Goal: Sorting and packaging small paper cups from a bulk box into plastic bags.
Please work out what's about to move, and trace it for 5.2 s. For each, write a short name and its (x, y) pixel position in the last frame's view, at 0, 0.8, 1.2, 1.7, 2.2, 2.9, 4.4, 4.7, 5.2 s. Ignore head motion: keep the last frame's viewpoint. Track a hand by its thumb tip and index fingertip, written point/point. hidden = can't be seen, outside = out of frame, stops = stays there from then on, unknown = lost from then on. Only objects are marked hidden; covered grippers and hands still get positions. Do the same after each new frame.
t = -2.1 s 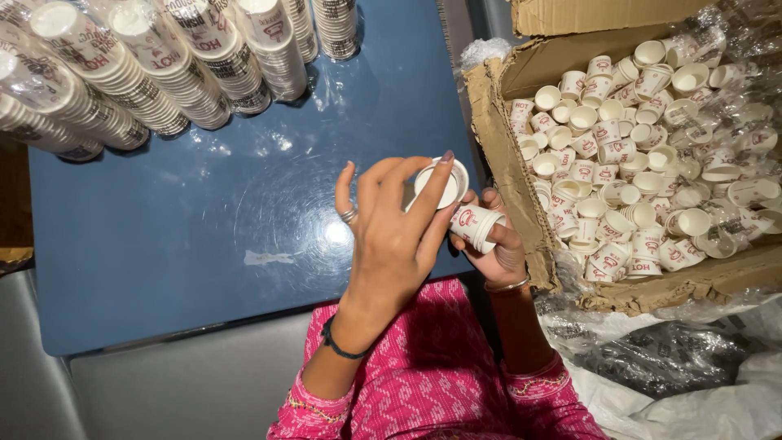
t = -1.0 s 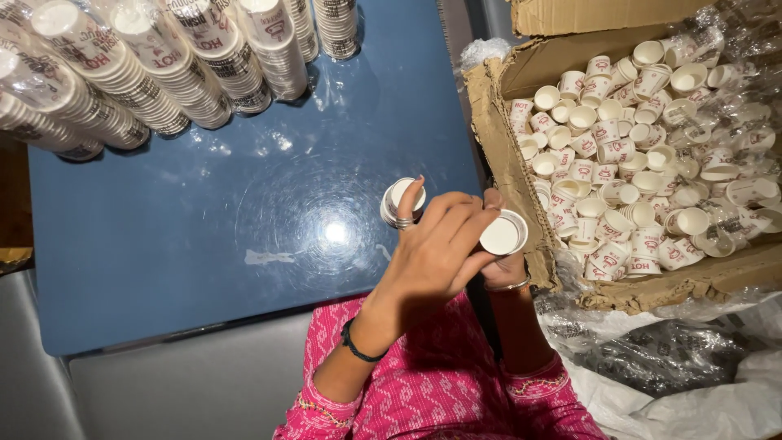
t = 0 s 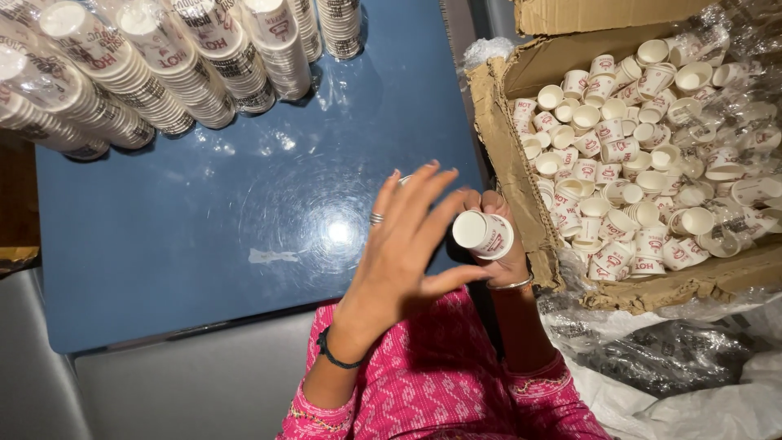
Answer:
bunch of small white paper cups: (483, 235) (489, 190) (484, 181) (432, 184) (423, 191) hidden hidden hidden hidden
handful of nested paper cups: hidden hidden hidden hidden hidden hidden (639, 187) (566, 233) (524, 244)
left hand: (486, 270)/(462, 192) (430, 208)/(430, 163) (426, 223)/(381, 158) (417, 218)/(402, 182) (432, 228)/(386, 172) (489, 281)/(483, 263) (529, 254)/(528, 214) (516, 247)/(507, 189) (500, 260)/(510, 227)
right hand: (487, 211)/(487, 214) (485, 202)/(472, 181) (472, 195)/(501, 149) (408, 204)/(425, 177) (473, 235)/(519, 189) (576, 261)/(541, 184) (636, 226)/(649, 170) (567, 284)/(574, 229) (532, 289)/(526, 235)

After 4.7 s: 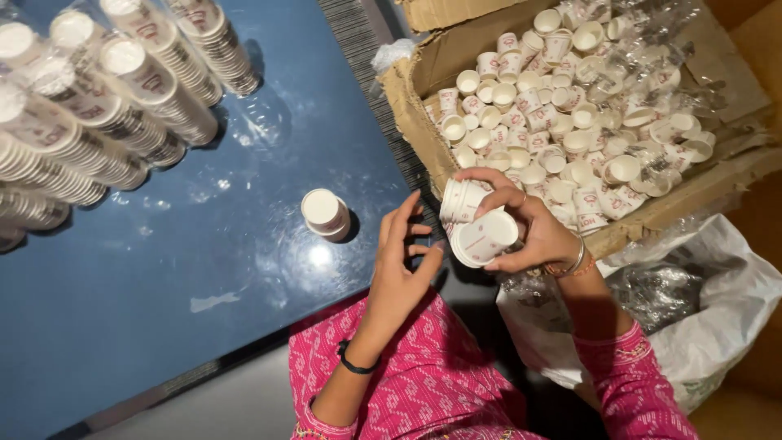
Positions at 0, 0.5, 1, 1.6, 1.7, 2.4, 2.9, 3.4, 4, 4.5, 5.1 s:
handful of nested paper cups: (478, 222) (443, 242) (445, 238) (444, 229) (443, 227) (419, 220) (418, 225) (411, 232) (415, 229) (414, 231) (406, 236)
small white paper cup: hidden hidden hidden hidden hidden hidden hidden (358, 224) (307, 210) (319, 201) (314, 212)
left hand: (439, 246)/(417, 194) (429, 262)/(424, 231) (443, 271)/(438, 227) (417, 276)/(411, 224) (410, 273)/(404, 230) (315, 229)/(297, 206) (346, 236)/(310, 209) (368, 249)/(372, 231) (313, 245)/(286, 204) (333, 231)/(301, 196) (377, 262)/(375, 244)
right hand: (492, 269)/(483, 217) (460, 283)/(441, 234) (462, 278)/(447, 217) (473, 265)/(444, 212) (473, 258)/(443, 205) (454, 245)/(417, 206) (450, 251)/(418, 210) (452, 257)/(420, 211) (445, 257)/(412, 218) stops

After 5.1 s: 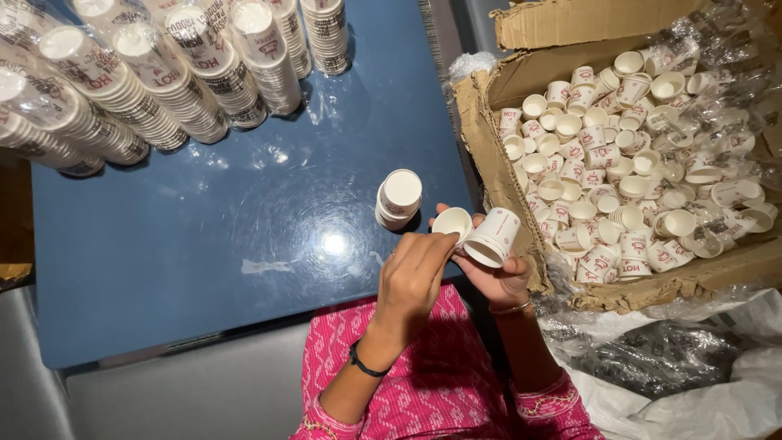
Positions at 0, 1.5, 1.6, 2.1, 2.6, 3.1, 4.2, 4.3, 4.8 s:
short stack of paper cups: hidden hidden hidden (533, 146) (544, 139) (498, 127) (430, 186) (431, 189) (424, 189)
left hand: (448, 252)/(452, 233) (430, 205)/(410, 167) (428, 207)/(406, 169) (426, 221)/(393, 177) (425, 221)/(396, 179) (419, 222)/(398, 184) (417, 229)/(400, 190) (418, 228)/(400, 190) (425, 222)/(407, 188)
right hand: (506, 265)/(475, 220) (570, 163)/(578, 142) (547, 149)/(549, 132) (539, 136)/(540, 133) (547, 134)/(554, 127) (497, 142)/(498, 90) (434, 222)/(424, 172) (425, 222)/(425, 183) (529, 162)/(564, 82)

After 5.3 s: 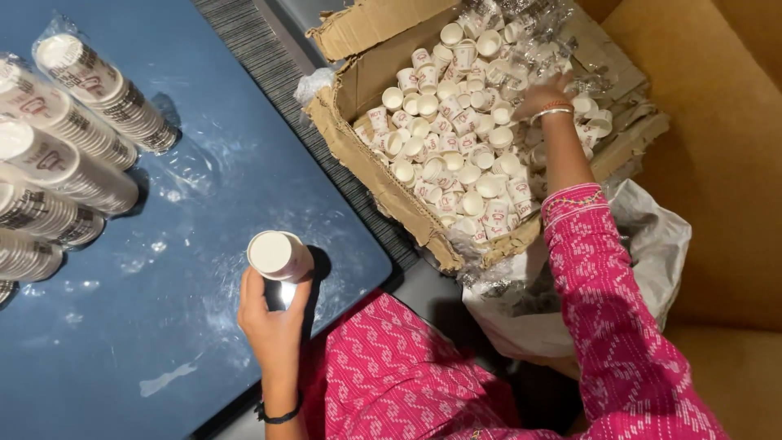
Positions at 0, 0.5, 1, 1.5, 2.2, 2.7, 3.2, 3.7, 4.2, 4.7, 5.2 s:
tall stack of nested paper cups: (281, 257) (281, 257) (281, 257) (281, 257) (281, 257) (281, 257) (281, 257) (284, 270) (256, 258) (228, 266) (236, 265)
clear printed plastic sleeve: (550, 67) (523, 68) (479, 226) (436, 286) (293, 207) (270, 218) (282, 261) (273, 262) (250, 264) (224, 275) (231, 270)
left hand: (305, 272)/(269, 254) (260, 329)/(183, 288) (368, 337)/(321, 285) (377, 353)/(377, 327) (197, 314)/(209, 311) (234, 307)/(232, 304) (251, 308)/(247, 317) (250, 328)/(244, 307) (281, 319)/(224, 299) (270, 313)/(227, 298) (258, 310)/(237, 303)
right hand: (513, 122)/(528, 103) (565, 38)/(557, 33) (511, 245)/(503, 179) (402, 278)/(353, 261) (295, 249)/(287, 233) (303, 248)/(298, 248) (314, 273)/(304, 252) (305, 337)/(303, 249) (303, 280)/(307, 263) (304, 277)/(304, 270) (295, 293)/(308, 288)

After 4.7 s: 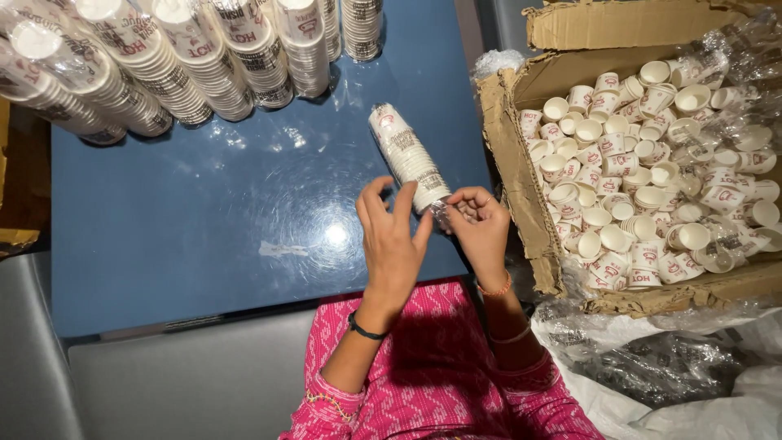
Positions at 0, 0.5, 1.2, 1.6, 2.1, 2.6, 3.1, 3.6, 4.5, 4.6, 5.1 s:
tall stack of nested paper cups: (409, 158) (414, 161) (434, 166) (401, 166) (90, 177) (36, 144) (96, 159) stops
clear printed plastic sleeve: (411, 161) (414, 162) (434, 164) (400, 160) (84, 172) (36, 144) (95, 158) stops
left hand: (428, 211)/(412, 177) (412, 206)/(403, 190) (437, 224)/(427, 208) (421, 215)/(373, 158) (148, 199)/(60, 191) (117, 177)/outside (325, 225)/(288, 197) (450, 220)/(449, 194) (463, 224)/(458, 196) stops
right hand: (447, 205)/(451, 199) (435, 214)/(448, 215) (447, 210)/(466, 204) (424, 223)/(438, 196) (415, 213)/(422, 185) (416, 203)/(419, 182) (410, 232)/(407, 215) (477, 288)/(466, 242) (753, 189)/(731, 207) (733, 178)/(722, 198) (688, 178)/(645, 195)

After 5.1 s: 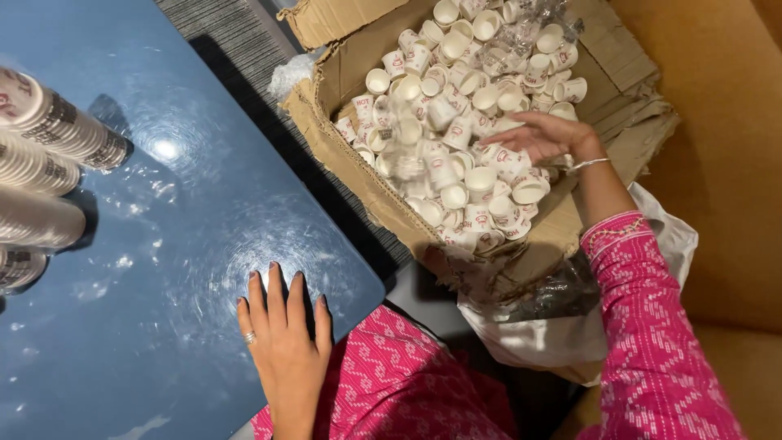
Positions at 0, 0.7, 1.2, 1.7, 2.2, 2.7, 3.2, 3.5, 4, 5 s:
few nested paper cups: hidden hidden hidden hidden hidden (483, 134) (351, 267) (318, 263) (322, 261) (323, 283)
left hand: (319, 301)/(296, 276) (316, 298)/(295, 274) (319, 297)/(298, 273) (323, 297)/(301, 272) (325, 297)/(303, 275) (327, 298)/(303, 275) (360, 321)/(299, 279) (288, 338)/(223, 327) (291, 330)/(235, 298) (279, 327)/(228, 306)
right hand: (503, 121)/(481, 148) (483, 159)/(492, 177) (463, 130)/(441, 141) (493, 153)/(492, 146) (475, 170)/(476, 161) (478, 154)/(482, 139) (377, 270)/(384, 265) (340, 263)/(339, 255) (341, 263)/(331, 227) (339, 294)/(312, 248)

